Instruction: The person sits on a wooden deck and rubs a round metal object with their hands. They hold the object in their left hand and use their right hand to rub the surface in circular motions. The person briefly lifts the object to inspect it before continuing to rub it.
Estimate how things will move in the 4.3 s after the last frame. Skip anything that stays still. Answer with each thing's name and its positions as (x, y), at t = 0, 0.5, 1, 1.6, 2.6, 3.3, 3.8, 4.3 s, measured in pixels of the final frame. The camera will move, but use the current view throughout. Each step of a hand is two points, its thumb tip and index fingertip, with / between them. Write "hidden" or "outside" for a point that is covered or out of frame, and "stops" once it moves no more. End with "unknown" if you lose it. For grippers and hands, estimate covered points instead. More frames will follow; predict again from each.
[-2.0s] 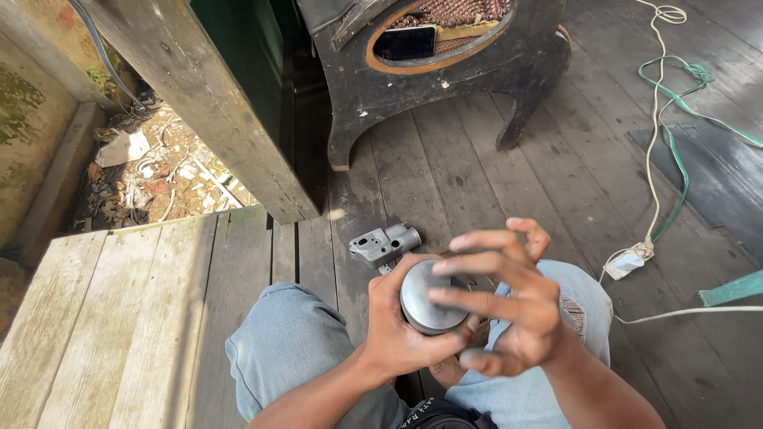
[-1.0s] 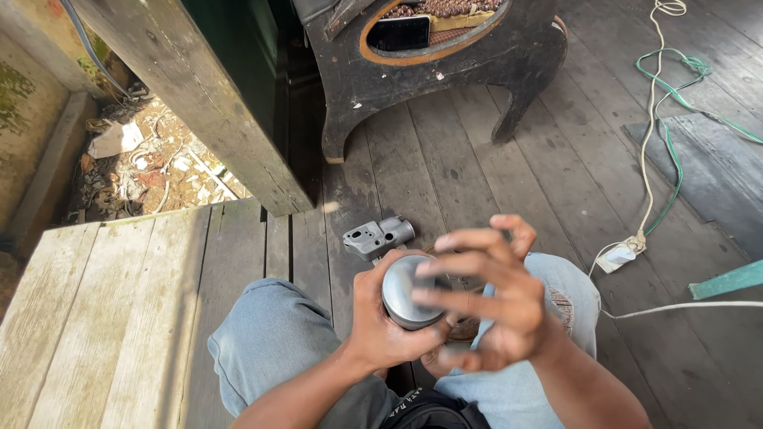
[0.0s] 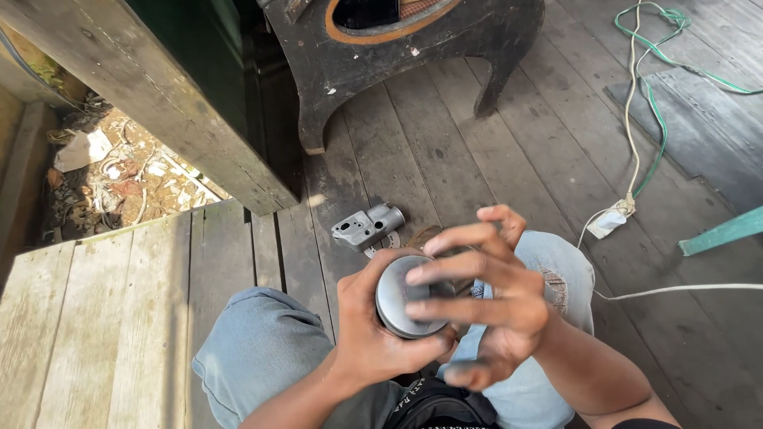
round silver metal piston: (411, 296) (409, 303) (409, 307) (408, 311) (404, 311) (413, 310) (421, 314) (421, 310)
left hand: (446, 327)/(428, 263) (444, 335)/(421, 268) (441, 331)/(414, 268) (442, 332)/(413, 273) (439, 334)/(411, 272) (437, 339)/(414, 270) (442, 336)/(423, 277) (443, 332)/(421, 276)
right hand: (450, 375)/(412, 315) (444, 389)/(406, 323) (434, 410)/(399, 339) (435, 386)/(407, 303) (431, 397)/(396, 310) (431, 408)/(394, 331) (428, 408)/(393, 321) (429, 425)/(391, 331)

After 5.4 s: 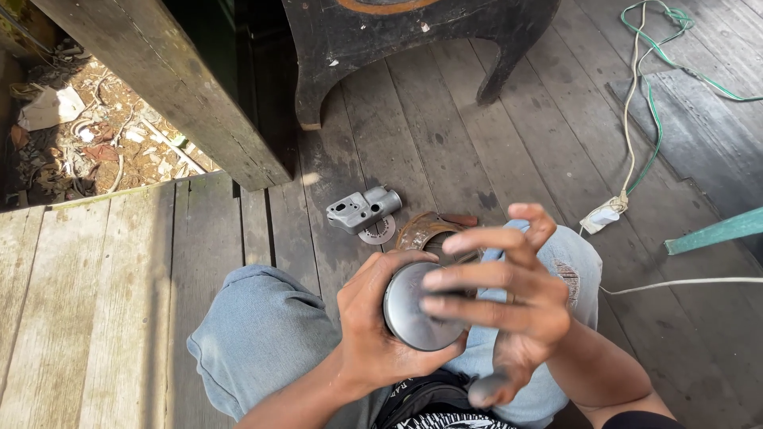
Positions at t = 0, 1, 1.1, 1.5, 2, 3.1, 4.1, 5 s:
round silver metal piston: (426, 305) (408, 298) (407, 299) (405, 301) (407, 301) (407, 297) (404, 293) (403, 292)
left hand: (456, 328)/(431, 259) (448, 329)/(419, 252) (444, 330)/(416, 253) (446, 331)/(415, 255) (458, 322)/(419, 255) (453, 321)/(419, 254) (447, 315)/(418, 252) (448, 327)/(415, 251)
right hand: (481, 398)/(422, 310) (480, 393)/(416, 317) (478, 398)/(413, 313) (472, 413)/(410, 337) (472, 385)/(417, 300) (465, 384)/(418, 297) (465, 376)/(417, 290) (459, 407)/(411, 330)

